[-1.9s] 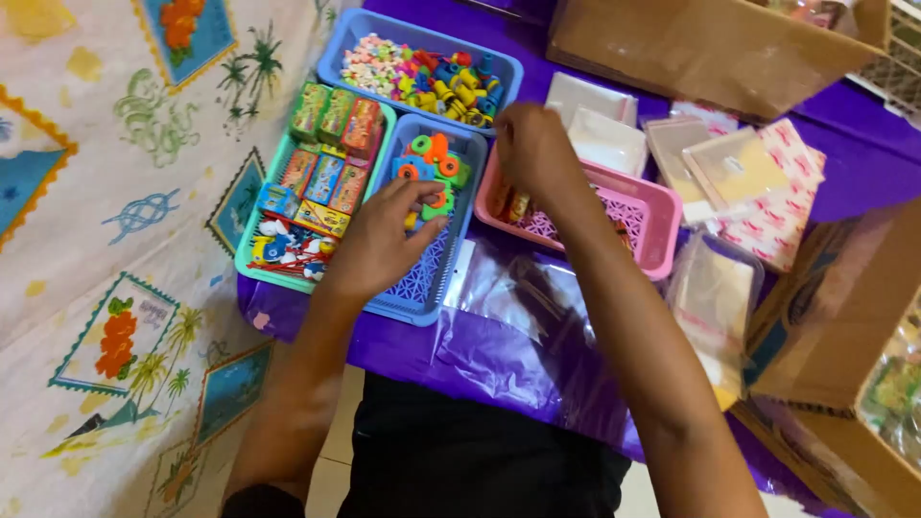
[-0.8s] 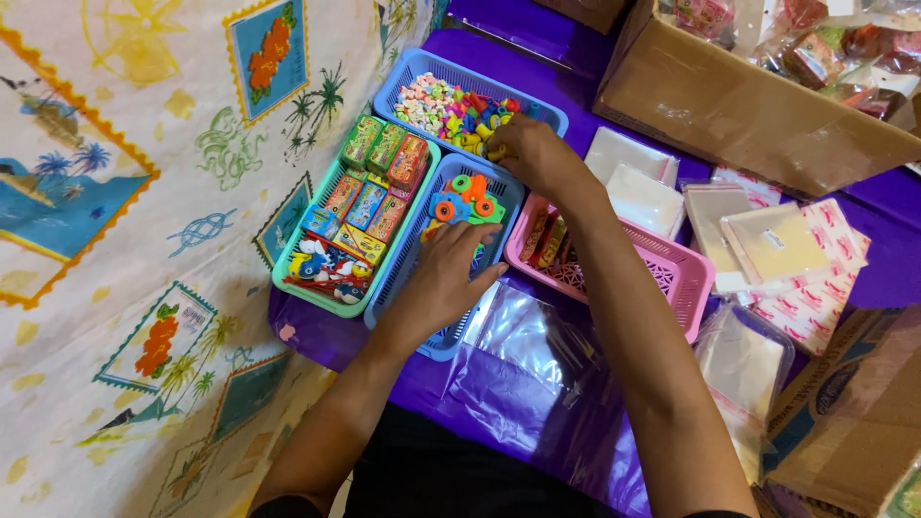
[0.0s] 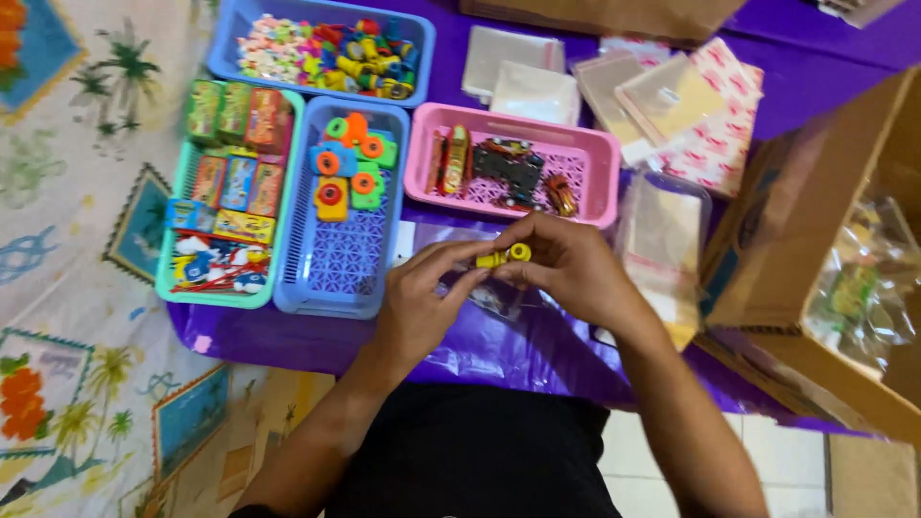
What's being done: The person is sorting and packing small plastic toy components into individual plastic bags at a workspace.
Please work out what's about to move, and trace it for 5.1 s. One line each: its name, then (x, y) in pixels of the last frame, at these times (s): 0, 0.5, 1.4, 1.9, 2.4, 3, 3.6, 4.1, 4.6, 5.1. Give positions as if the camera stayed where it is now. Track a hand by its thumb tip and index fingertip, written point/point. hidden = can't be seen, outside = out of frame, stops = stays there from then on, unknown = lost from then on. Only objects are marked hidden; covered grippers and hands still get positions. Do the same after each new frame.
yellow toy stamp with red ink face: (518, 252) (571, 265) (556, 271) (551, 263) (543, 263) (547, 268) stops
yellow toy stamp with blue cap: (491, 260) (515, 300) stops
small red stamp cap: hidden (559, 265) (555, 262) (553, 260) (547, 253) (541, 267) (551, 265) (550, 270) hidden hidden
left hand: (491, 270)/(498, 242) (494, 298)/(514, 295) (564, 280)/(565, 251) (550, 265)/(556, 259) (544, 266)/(546, 249) (541, 266)/(546, 257) (542, 267)/(547, 258) (542, 269)/(546, 262) stops
right hand: (498, 274)/(493, 241) (575, 266)/(562, 249) (568, 266)/(571, 262) (538, 273)/(557, 256) (555, 260)/(553, 257) (557, 259)/(555, 262) (545, 271)/(554, 246) (542, 273)/(550, 253) stops

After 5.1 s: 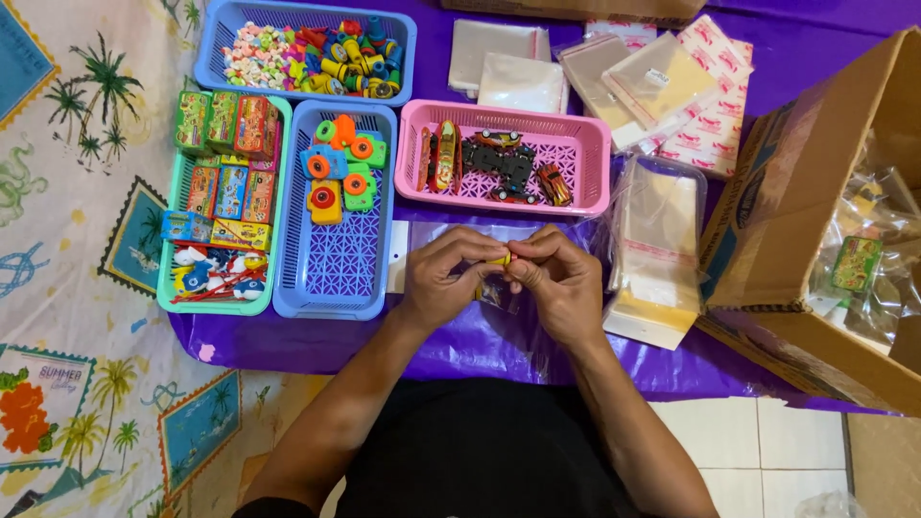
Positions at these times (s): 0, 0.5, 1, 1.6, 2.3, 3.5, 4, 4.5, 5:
left hand: (508, 259)/(506, 252) (506, 256)/(504, 246) (506, 260)/(504, 250) (506, 256)/(504, 239) (508, 259)/(508, 238) (507, 253)/(507, 237) (506, 256)/(509, 241) (506, 260)/(510, 249) (500, 254)/(498, 231)

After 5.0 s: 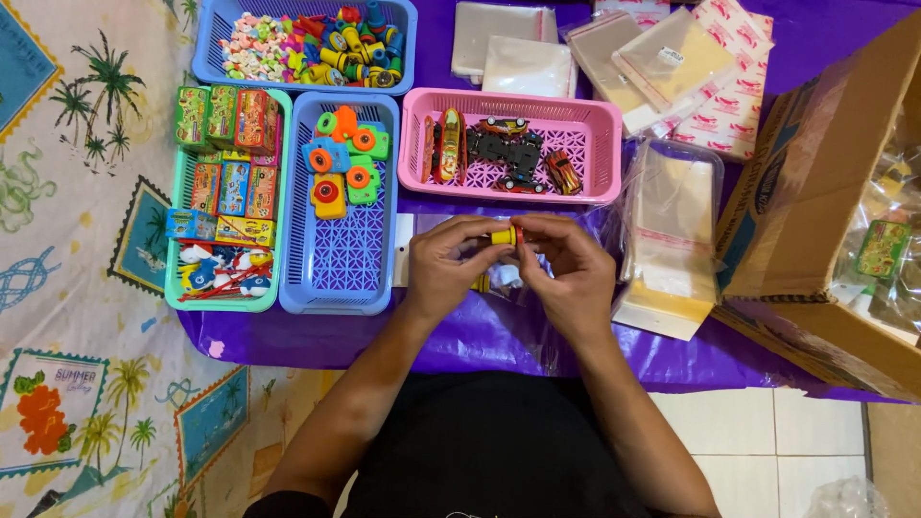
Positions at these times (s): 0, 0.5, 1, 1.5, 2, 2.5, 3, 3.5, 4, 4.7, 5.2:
yellow toy stamp with red ink face: (502, 236) (507, 240) (496, 235) (490, 241) (496, 239) (497, 237) (500, 237) (495, 238) (498, 248) (500, 257) (508, 259)
small red stamp cap: hidden (522, 234) (522, 234) (525, 236) (525, 239) (517, 238) (519, 237) (525, 243) (530, 249) stops
left hand: (508, 245)/(505, 221) (514, 246)/(511, 228) (506, 243)/(502, 222) (482, 244)/(496, 223) (490, 244)/(502, 221) (506, 247)/(504, 223) (511, 244)/(507, 220) (492, 236)/(502, 219) (492, 241)/(512, 234) (487, 247)/(510, 252) (496, 252)/(513, 255)
right hand: (515, 247)/(522, 221) (523, 241)/(526, 221) (524, 243)/(531, 220) (534, 243)/(536, 219) (536, 247)/(537, 224) (524, 250)/(527, 225) (520, 249)/(529, 222) (531, 250)/(533, 227) (537, 258)/(539, 234) (544, 267)/(544, 242) (540, 265)/(535, 238)

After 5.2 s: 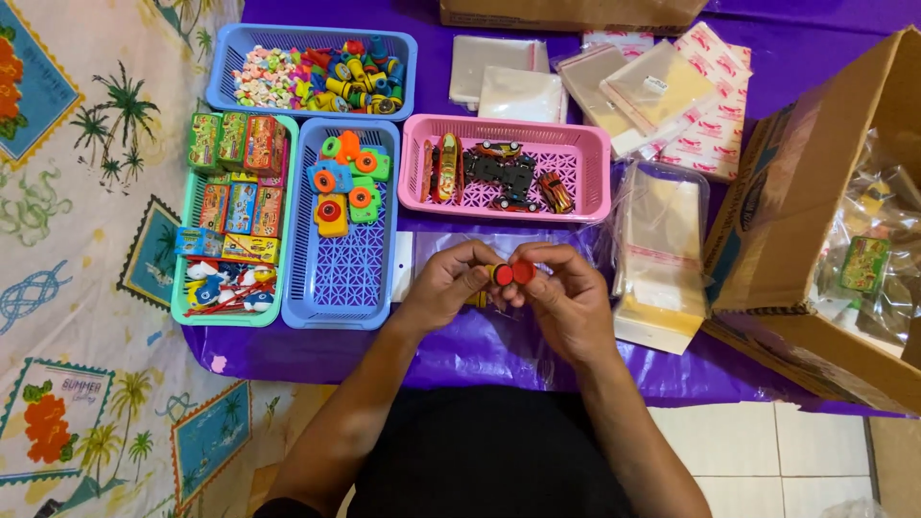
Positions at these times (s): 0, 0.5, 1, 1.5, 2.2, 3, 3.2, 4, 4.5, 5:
yellow toy stamp with red ink face: (501, 273) (510, 270) (519, 277) (521, 288) (551, 258) (543, 258) (541, 261) (533, 266) stops
small red stamp cap: (522, 270) (530, 270) (536, 280) (540, 290) (561, 258) (551, 256) (549, 257) (548, 261) (550, 265) hidden
left hand: (489, 266)/(506, 269) (516, 281)/(514, 254) (525, 284)/(528, 260) (529, 293)/(531, 268) (548, 266)/(553, 256) (542, 262)/(545, 248) (538, 263)/(542, 255) (535, 263)/(540, 254) (540, 276)/(536, 239) (533, 268)/(538, 250)
right hand: (531, 279)/(526, 253) (532, 281)/(537, 254) (534, 287)/(541, 265) (535, 295)/(545, 275) (561, 266)/(566, 241) (548, 270)/(556, 254) (545, 272)/(553, 263) (545, 272)/(548, 241) (547, 276)/(553, 244) (541, 270)/(544, 249)

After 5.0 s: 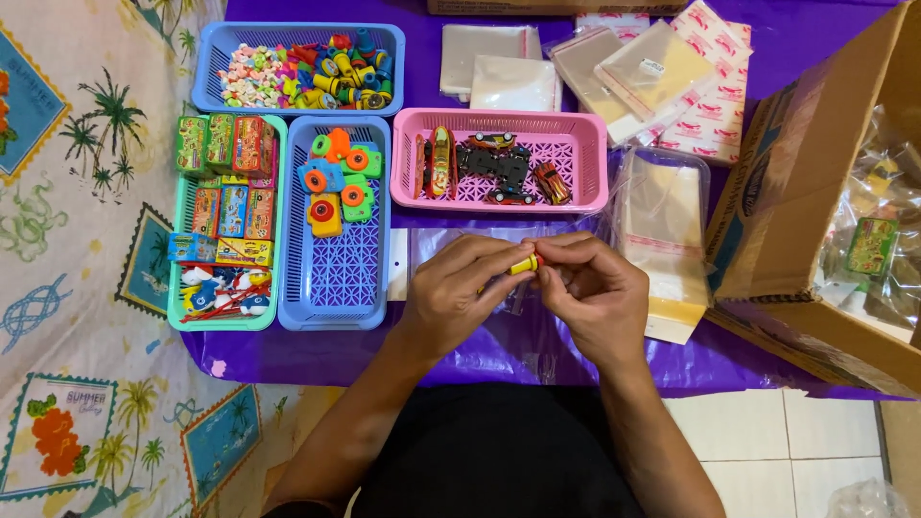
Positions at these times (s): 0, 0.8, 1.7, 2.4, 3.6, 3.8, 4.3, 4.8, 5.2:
yellow toy stamp with red ink face: (524, 265) (522, 267) (501, 256) (502, 258) (513, 267) (517, 262) (523, 267) stops
left hand: (529, 266)/(534, 248) (524, 269)/(533, 252) (502, 260)/(511, 234) (497, 259)/(511, 246) (523, 271)/(524, 249) (520, 272)/(521, 250) stops
right hand: (539, 267)/(541, 245) (532, 271)/(538, 255) (541, 263)/(541, 245) (545, 271)/(545, 249) (528, 275)/(536, 255) (529, 271)/(544, 239) (530, 275)/(540, 253) (531, 277)/(540, 255) (526, 282)/(540, 258)

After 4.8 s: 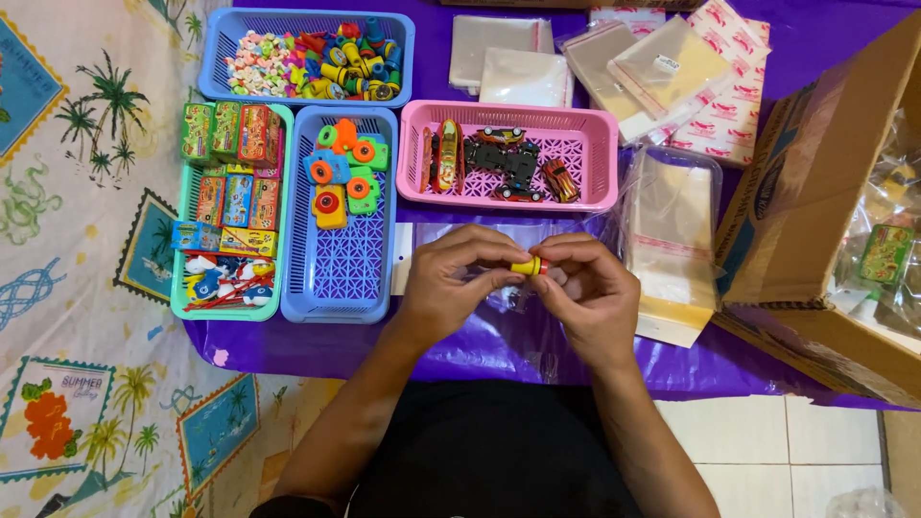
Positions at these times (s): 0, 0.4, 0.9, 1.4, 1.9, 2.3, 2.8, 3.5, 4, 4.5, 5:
yellow toy stamp with red ink face: (527, 266) (525, 269) (527, 265) (525, 264) (510, 269) (513, 274) (509, 267) (508, 270) (509, 267) (522, 273) (523, 276)
small red stamp cap: (544, 266) (543, 272) (543, 267) (542, 267) (528, 270) (527, 268) (527, 266) (525, 268) hidden hidden hidden
left hand: (527, 274)/(528, 252) (525, 275)/(525, 251) (526, 271)/(526, 248) (526, 275)/(524, 242) (515, 277)/(510, 257) (503, 273)/(505, 265) (512, 273)/(512, 253) (512, 277)/(512, 257) (516, 277)/(516, 257) (522, 280)/(521, 255) (523, 279)/(523, 258)
right hand: (536, 274)/(546, 252) (531, 279)/(546, 255) (534, 274)/(545, 249) (539, 271)/(545, 247) (525, 279)/(527, 250) (533, 273)/(518, 257) (529, 272)/(526, 248) (526, 274)/(522, 249) (532, 270)/(525, 249) (543, 260)/(512, 263) (537, 257)/(504, 257)

